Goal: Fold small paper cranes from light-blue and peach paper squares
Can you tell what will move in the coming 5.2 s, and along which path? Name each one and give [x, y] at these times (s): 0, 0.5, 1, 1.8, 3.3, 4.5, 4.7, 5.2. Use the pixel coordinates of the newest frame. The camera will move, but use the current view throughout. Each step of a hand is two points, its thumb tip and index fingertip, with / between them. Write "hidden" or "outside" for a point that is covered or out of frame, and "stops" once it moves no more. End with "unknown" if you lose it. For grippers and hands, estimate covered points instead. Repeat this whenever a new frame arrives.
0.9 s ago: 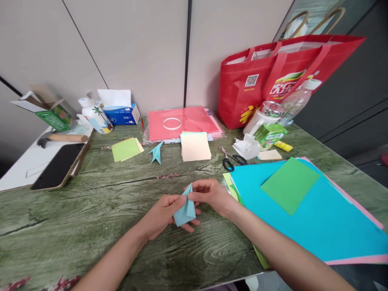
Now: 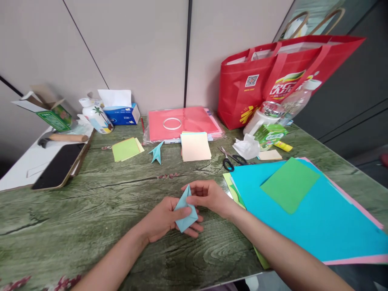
light-blue kite-folded paper: [186, 211] [187, 208] [185, 209] [181, 201] [185, 206] [186, 213] stops
left hand: [195, 211]/[199, 215] [191, 203]/[192, 214] [195, 208]/[193, 213] [194, 211]/[190, 207] [194, 208]/[197, 210] [197, 214]/[198, 210] stops
right hand: [186, 201]/[182, 192] [188, 200]/[185, 188] [185, 201]/[183, 193] [187, 202]/[184, 193] [187, 205]/[185, 196] [191, 192]/[191, 193] [191, 191]/[190, 192] [188, 196]/[190, 198]

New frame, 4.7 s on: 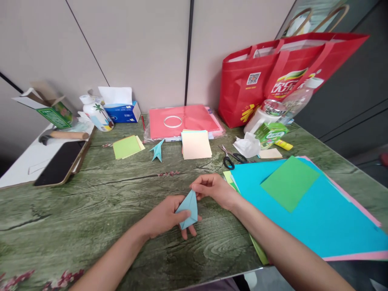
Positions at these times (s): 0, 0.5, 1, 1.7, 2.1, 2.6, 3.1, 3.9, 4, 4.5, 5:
light-blue kite-folded paper: [188, 210] [187, 208] [188, 208] [188, 209] [186, 207] [184, 199] [179, 195] [182, 202] [183, 203] [185, 206] [181, 194]
left hand: [199, 214]/[199, 210] [198, 211]/[199, 207] [199, 212]/[200, 208] [197, 208]/[194, 215] [195, 207]/[194, 212] [192, 200]/[194, 203] [187, 194]/[189, 199] [190, 202]/[191, 201] [190, 202]/[191, 202] [195, 205]/[192, 208] [180, 193]/[177, 190]
right hand: [192, 189]/[191, 190] [188, 193]/[190, 196] [187, 196]/[195, 199] [185, 195]/[195, 198] [183, 194]/[189, 196] [186, 195]/[192, 199] [185, 198]/[188, 199] [183, 191]/[189, 193] [183, 192]/[188, 194] [185, 186]/[191, 191] [187, 190]/[192, 193]

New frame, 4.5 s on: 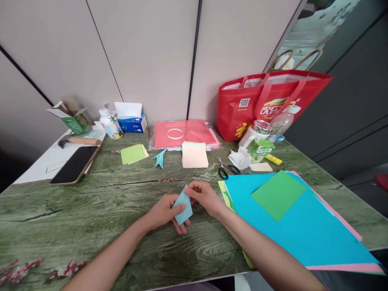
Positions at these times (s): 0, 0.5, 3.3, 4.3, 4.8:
light-blue kite-folded paper: [182, 206] [179, 197] [176, 187] [173, 186] [173, 186]
left hand: [191, 206]/[189, 210] [179, 196]/[177, 193] [172, 189]/[177, 186] [175, 192]/[172, 180] [175, 191]/[174, 179]
right hand: [184, 189]/[188, 194] [185, 194]/[189, 197] [178, 214]/[178, 217] [194, 188]/[195, 188] [193, 191]/[194, 191]

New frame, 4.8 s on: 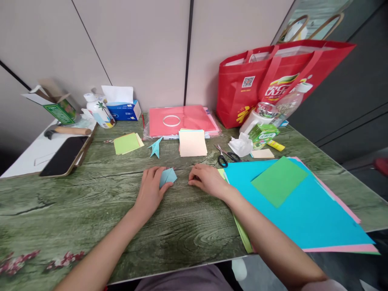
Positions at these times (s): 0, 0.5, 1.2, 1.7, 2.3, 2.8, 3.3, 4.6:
light-blue kite-folded paper: [168, 176] [169, 176] [139, 163] [138, 164] [178, 187] [179, 190] stops
left hand: [170, 181]/[169, 168] [173, 185]/[172, 169] [143, 160]/[142, 160] [144, 162]/[143, 161] [179, 185]/[181, 185] [181, 188]/[180, 183] [180, 189]/[179, 187] [180, 189]/[178, 189]
right hand: [189, 180]/[190, 180] [196, 177]/[195, 179] [191, 204]/[176, 204] [191, 214]/[171, 210] [182, 183]/[184, 180] [180, 187]/[185, 183] [180, 188]/[180, 184] [180, 189]/[181, 182]

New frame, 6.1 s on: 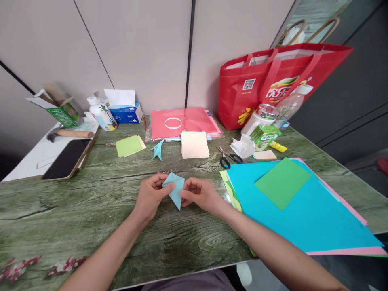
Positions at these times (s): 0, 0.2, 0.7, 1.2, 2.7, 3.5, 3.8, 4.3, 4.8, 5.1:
light-blue kite-folded paper: [175, 188] [178, 192] [176, 189] [181, 195] [185, 190] [184, 190] [184, 191] stops
left hand: [178, 185]/[175, 181] [180, 187]/[178, 185] [178, 185]/[175, 182] [185, 193]/[182, 190] [182, 189]/[177, 188] [183, 188]/[182, 184] [181, 188]/[183, 187] [181, 188]/[183, 188] [182, 188]/[179, 180] [181, 186]/[180, 185]
right hand: [180, 193]/[184, 193] [181, 188]/[189, 192] [177, 199]/[185, 197] [179, 200]/[182, 190] [182, 194]/[193, 186] [184, 189]/[185, 185] stops

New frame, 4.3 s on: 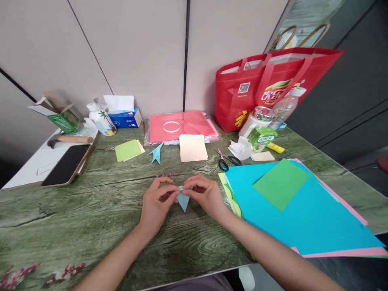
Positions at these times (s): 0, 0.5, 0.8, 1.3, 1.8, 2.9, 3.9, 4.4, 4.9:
light-blue kite-folded paper: [183, 197] [183, 199] [183, 197] [182, 201] [182, 201] [180, 185] [184, 182] [184, 182] [187, 183]
left hand: [179, 192]/[181, 192] [180, 192]/[177, 183] [179, 190]/[179, 189] [179, 192]/[178, 192] [182, 194]/[182, 193] [180, 198]/[187, 195] [180, 190]/[178, 193] [181, 191]/[180, 183] [181, 192]/[183, 183]
right hand: [182, 192]/[183, 190] [182, 192]/[180, 191] [183, 190]/[181, 189] [182, 192]/[181, 192] [181, 197]/[185, 189] [183, 190]/[187, 185] [184, 191]/[187, 188] [184, 190]/[188, 186] [185, 188]/[193, 182]

